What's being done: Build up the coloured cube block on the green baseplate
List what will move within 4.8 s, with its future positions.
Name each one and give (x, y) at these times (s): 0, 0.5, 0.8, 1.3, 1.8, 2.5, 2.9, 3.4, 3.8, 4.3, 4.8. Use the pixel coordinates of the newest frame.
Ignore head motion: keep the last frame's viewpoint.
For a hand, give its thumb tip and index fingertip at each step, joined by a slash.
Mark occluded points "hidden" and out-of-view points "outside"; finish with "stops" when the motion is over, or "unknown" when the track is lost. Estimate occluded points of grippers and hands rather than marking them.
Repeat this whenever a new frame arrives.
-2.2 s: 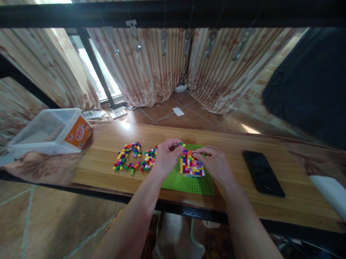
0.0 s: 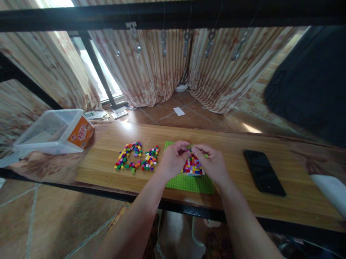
small green brick: (190, 147) (192, 149) (202, 146) (196, 150) (197, 151) hidden hidden hidden hidden hidden hidden
left hand: (191, 154)/(192, 148) (190, 153)/(193, 146) (188, 150)/(191, 146) (184, 147)/(186, 146) (183, 147)/(185, 146) (183, 148)/(186, 146) (183, 148)/(186, 146) (184, 149)/(186, 147) (185, 149)/(186, 146) (195, 151)/(193, 145) (197, 153)/(196, 147)
right hand: (193, 149)/(189, 151) (192, 151)/(190, 154) (202, 147)/(200, 150) (198, 151)/(193, 152) (200, 152)/(196, 154) (198, 151)/(192, 152) (198, 151)/(192, 150) (197, 151)/(194, 150) (198, 150)/(194, 145) (196, 148)/(194, 151) (197, 150)/(195, 155)

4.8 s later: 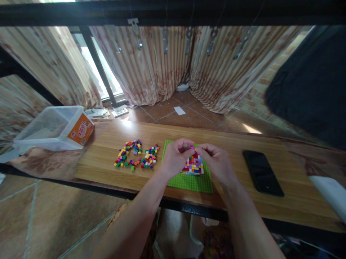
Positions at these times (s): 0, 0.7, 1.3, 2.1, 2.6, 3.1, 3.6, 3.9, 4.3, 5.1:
small pink brick: (192, 147) (181, 140) (181, 141) (181, 141) (183, 144) (192, 147) (200, 149) stops
left hand: (196, 152)/(195, 146) (185, 141)/(183, 140) (185, 144)/(183, 140) (185, 144)/(183, 141) (186, 147)/(185, 143) (194, 150)/(193, 148) (184, 147)/(185, 145) (184, 149)/(186, 147) stops

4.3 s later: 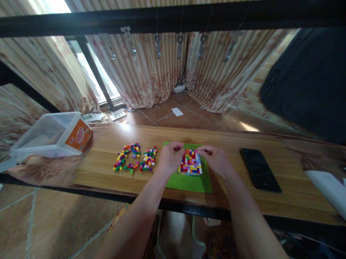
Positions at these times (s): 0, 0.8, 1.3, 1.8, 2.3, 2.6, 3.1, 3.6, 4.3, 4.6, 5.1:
small yellow brick: hidden hidden hidden hidden hidden hidden hidden hidden hidden (168, 149) (186, 145)
left hand: (183, 151)/(185, 148) (182, 152)/(185, 149) (143, 155)/(147, 155) (144, 160)/(146, 158) (146, 159)/(149, 158) (144, 160)/(147, 158) (149, 157)/(149, 158) (147, 159)/(149, 157) (149, 158)/(151, 156) (169, 149)/(168, 149) (191, 149)/(186, 147)
right hand: (197, 150)/(195, 153) (197, 151)/(195, 153) (202, 148)/(200, 151) (204, 148)/(201, 150) (203, 149)/(200, 151) (203, 148)/(200, 151) (201, 148)/(197, 153) (200, 150)/(196, 153) (201, 149)/(197, 153) (198, 147)/(193, 147) (189, 148)/(186, 149)

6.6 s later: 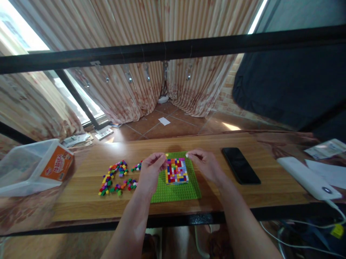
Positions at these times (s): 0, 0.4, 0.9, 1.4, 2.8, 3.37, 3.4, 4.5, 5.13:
small white brick: (187, 155) (183, 160) (179, 160) hidden hidden hidden hidden hidden hidden
right hand: (188, 155)/(185, 158) (185, 161)/(182, 163) (180, 161)/(180, 163) stops

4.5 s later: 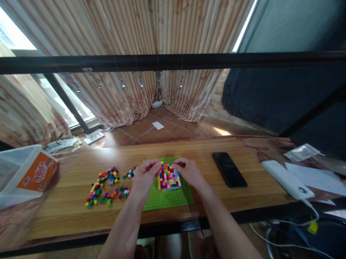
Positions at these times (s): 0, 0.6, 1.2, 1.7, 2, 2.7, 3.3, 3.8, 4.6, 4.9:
small yellow brick: (162, 163) (162, 162) (164, 164) (167, 166) (168, 167) (177, 165) (176, 166) hidden hidden hidden
left hand: (164, 163)/(162, 166) (164, 163)/(162, 165) (167, 165)/(166, 166) (171, 168)/(170, 169) (171, 169)/(171, 171) (163, 164)/(161, 165) (162, 164)/(161, 165) (162, 164)/(161, 165) (163, 165)/(162, 166) (165, 166)/(164, 162)
right hand: (173, 165)/(172, 166) (173, 165)/(172, 167) (172, 163)/(169, 165) (169, 165)/(169, 168) (170, 166)/(170, 170) (178, 167)/(176, 168) (176, 168)/(174, 166) (180, 159)/(178, 161) (174, 164)/(172, 168) (177, 160)/(173, 164)

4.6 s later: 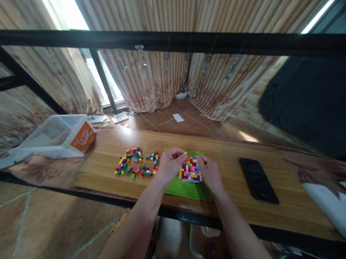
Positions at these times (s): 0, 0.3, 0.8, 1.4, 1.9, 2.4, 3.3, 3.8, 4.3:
small yellow brick: (185, 153) (186, 153) (192, 157) (203, 160) (202, 161) (198, 162) hidden hidden hidden
left hand: (188, 155)/(187, 156) (189, 156)/(188, 152) (195, 159)/(194, 158) (181, 154)/(183, 152) (180, 156)/(183, 154) (180, 158)/(182, 155) (181, 158)/(183, 156) stops
right hand: (196, 157)/(193, 161) (201, 154)/(195, 157) (195, 159)/(191, 159) (204, 160)/(202, 164) (204, 160)/(202, 164) (200, 162)/(199, 163) (206, 156)/(201, 163) (199, 156)/(195, 160) (198, 156)/(194, 160)

